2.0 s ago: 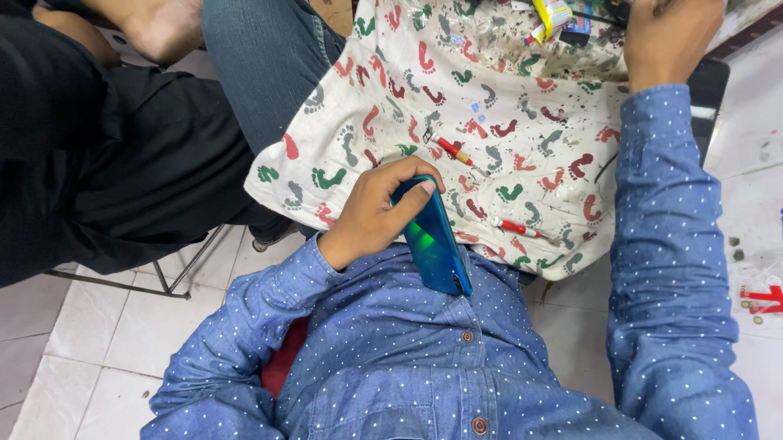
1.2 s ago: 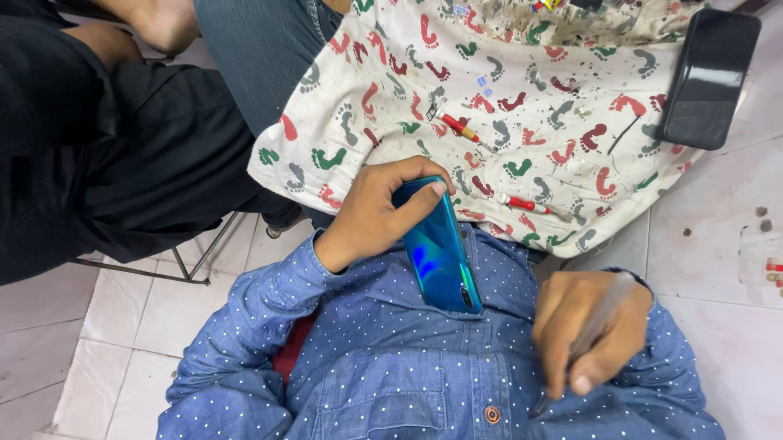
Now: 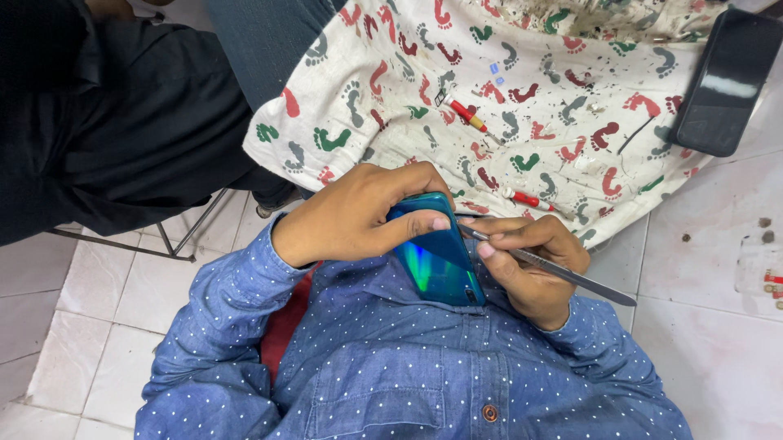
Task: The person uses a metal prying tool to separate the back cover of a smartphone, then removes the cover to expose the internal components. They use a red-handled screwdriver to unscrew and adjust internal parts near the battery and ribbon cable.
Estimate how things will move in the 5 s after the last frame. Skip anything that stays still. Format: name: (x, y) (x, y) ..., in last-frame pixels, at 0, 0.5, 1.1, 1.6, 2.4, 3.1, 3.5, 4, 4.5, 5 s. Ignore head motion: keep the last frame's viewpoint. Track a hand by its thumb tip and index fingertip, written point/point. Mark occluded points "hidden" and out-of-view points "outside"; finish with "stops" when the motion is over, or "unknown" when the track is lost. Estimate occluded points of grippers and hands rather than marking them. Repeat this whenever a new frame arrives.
teal smartphone body: (438, 249) (441, 247) (448, 258) (453, 259) (461, 257) (464, 264) (461, 263) (461, 262) (465, 257) (472, 248)
phone back cover: (434, 254) (437, 252) (443, 263) (449, 265) (454, 259) (457, 266) (453, 265) (454, 264) (456, 259) (462, 279)
metal prying tool: (548, 265) (542, 279) (553, 242) (552, 245) (601, 268) (580, 266) (577, 284) (585, 274) (596, 278) (594, 321)
left hand: (443, 228)/(440, 207) (447, 216)/(445, 201) (447, 223)/(447, 213) (455, 231)/(453, 214) (471, 272)/(469, 220) (478, 285)/(470, 238) (472, 288)/(463, 246) (474, 281)/(473, 227) (475, 271)/(464, 224) (486, 273)/(479, 212)
right hand: (487, 248)/(504, 240) (479, 245)/(497, 245) (491, 242)/(500, 236) (487, 251)/(509, 241) (492, 266)/(514, 259) (496, 278)/(522, 261) (492, 279)/(524, 264) (494, 267)/(530, 249) (490, 258)/(525, 247) (481, 255)/(508, 254)

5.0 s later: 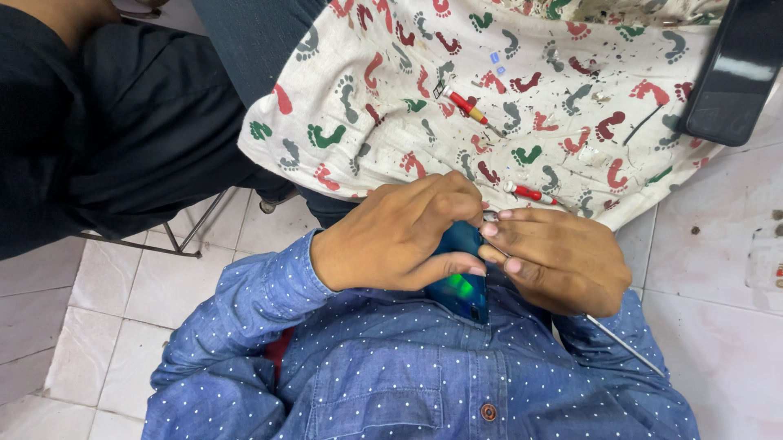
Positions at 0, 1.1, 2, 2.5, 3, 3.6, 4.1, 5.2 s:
teal smartphone body: (467, 247) (477, 260) (476, 261) (460, 267) (459, 269) (459, 265) (457, 270) (458, 259)
metal prying tool: (593, 320) (584, 285) (586, 283) (569, 288) (566, 292) (563, 305) (560, 316) (500, 103)
left hand: (483, 272)/(474, 210) (477, 280)/(465, 232) (473, 274)/(460, 223) (471, 234)/(433, 220) (474, 228)/(431, 226) (481, 224)/(433, 199) (478, 231)/(434, 216) (495, 268)/(450, 202)
right hand: (479, 253)/(505, 253) (504, 260)/(543, 248) (497, 271)/(524, 267) (482, 273)/(508, 269) (483, 273)/(505, 269) (483, 280)/(505, 276) (477, 286)/(504, 280) (513, 116)/(524, 114)

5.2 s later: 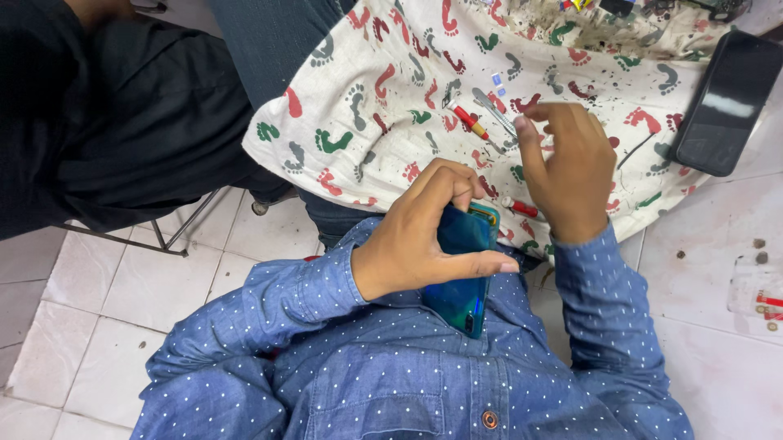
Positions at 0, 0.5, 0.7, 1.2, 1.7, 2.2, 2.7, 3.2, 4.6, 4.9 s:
teal smartphone body: (467, 263) (475, 258) (475, 259) (476, 257) (478, 249) (472, 231) (470, 253) (468, 276) (415, 203) (422, 213)
phone back cover: (459, 276) (465, 274) (464, 272) (465, 271) (465, 273) (461, 269) (460, 279) (459, 301) (449, 337) (462, 350)
left hand: (504, 273)/(461, 206) (495, 276)/(475, 201) (495, 279)/(472, 199) (488, 274)/(465, 203) (486, 273)/(457, 223) (414, 202)/(506, 230) (423, 271)/(497, 244) (423, 300)/(491, 259) (361, 129)/(450, 174) (375, 134)/(462, 188)
right hand: (522, 127)/(532, 126) (487, 243)/(507, 203) (491, 248)/(508, 216) (492, 248)/(510, 219) (492, 253)/(514, 229) (497, 266)/(522, 243) (491, 283)/(511, 274) (491, 310)/(503, 305) (503, 373)/(500, 358) (525, 379)/(523, 369)

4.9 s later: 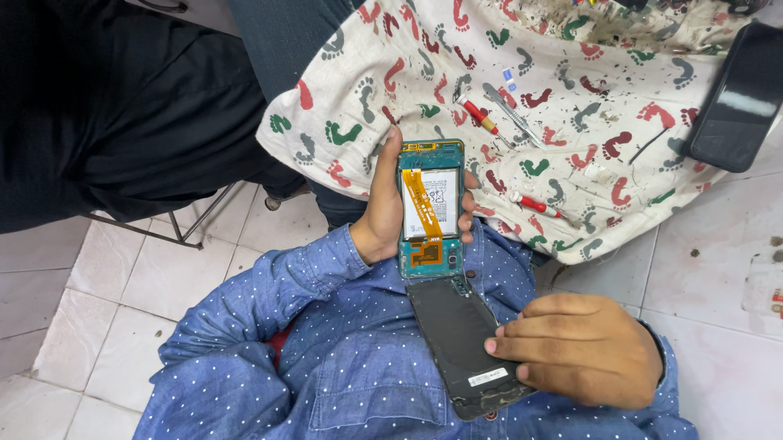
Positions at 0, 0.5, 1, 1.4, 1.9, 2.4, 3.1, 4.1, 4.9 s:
teal smartphone body: (431, 209) (431, 209) (428, 206) (427, 206) (437, 205) (446, 207) (457, 208) (445, 211) (441, 213)
phone back cover: (466, 346) (567, 383) (754, 132) (601, 104) stops
red screwdriver: (537, 205) (537, 205) (537, 205) (537, 205) (537, 205) (537, 205) (537, 205) (520, 208) (550, 125)
left hand: (386, 130)/(471, 184) (382, 133)/(470, 183) (382, 131)/(467, 178) (380, 129)/(466, 175) (393, 126)/(476, 175) (400, 127)/(484, 177) (411, 132)/(493, 183) (404, 150)/(496, 176) (403, 149)/(491, 177)
right hand: (528, 374)/(526, 363) (690, 390)/(662, 378) outside (579, 149)/(601, 136) (601, 328)/(563, 262) (533, 393)/(503, 353) (552, 413)/(506, 392) (540, 196)/(540, 180) (569, 114)/(591, 72)

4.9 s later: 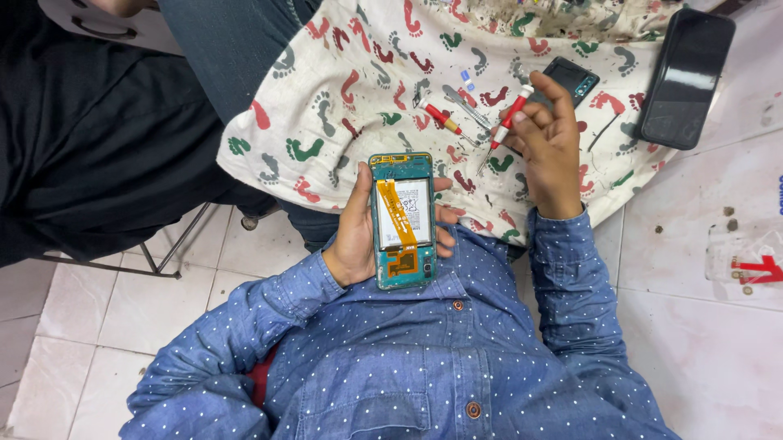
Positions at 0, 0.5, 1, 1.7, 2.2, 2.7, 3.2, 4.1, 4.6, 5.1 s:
red and gold screwdriver: (443, 119) (443, 119) (443, 119) (443, 114) (490, 220) (455, 258) (438, 278) (434, 273) (429, 260) (430, 281)
left hand: (357, 162)/(448, 180) (359, 164)/(447, 184) (356, 164)/(444, 184) (349, 163)/(440, 182) (364, 170)/(446, 175) (372, 178)/(439, 177) (373, 178)/(436, 188) stops
right hand: (516, 113)/(532, 70) (494, 108)/(497, 62) outside (442, 123)/(436, 101) (464, 229)/(533, 208) (421, 273)/(481, 260) (401, 295)/(456, 284) (401, 297)/(444, 285) (408, 295)/(445, 273) (395, 298)/(433, 283)

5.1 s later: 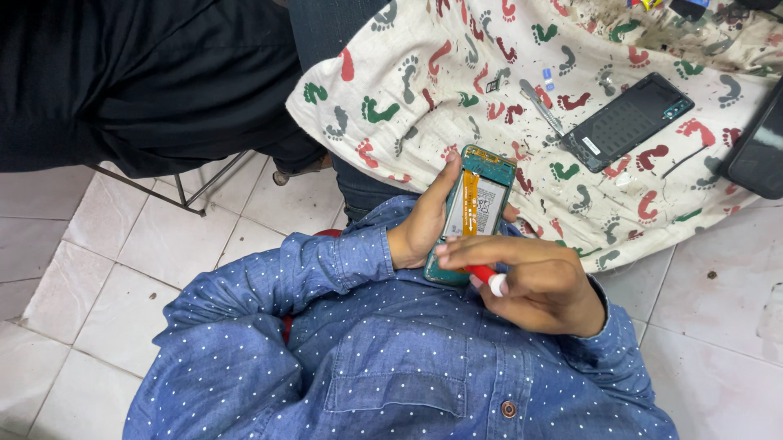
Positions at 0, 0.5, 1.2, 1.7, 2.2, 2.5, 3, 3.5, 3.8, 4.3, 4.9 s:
red and gold screwdriver: (480, 271) (481, 252) (487, 265) (485, 257) (487, 244) (486, 248) (489, 238) (509, 203) (518, 223) (514, 234) (499, 266)
left hand: (446, 157)/(504, 181) (446, 152)/(504, 184) (452, 155)/(512, 180) (452, 158)/(508, 188) (455, 156)/(508, 185) (454, 159)/(508, 184) (454, 159)/(504, 185) (456, 151)/(525, 188) (456, 153)/(522, 181) stops
right hand: (466, 278)/(515, 271) (463, 264)/(522, 260) (477, 274)/(520, 261) (477, 267)/(508, 250) (476, 259)/(529, 246) (476, 264)/(525, 244) (481, 253)/(540, 237) (517, 204)/(563, 175) (525, 229)/(580, 200) (516, 243)/(575, 221) (497, 276)/(542, 266)

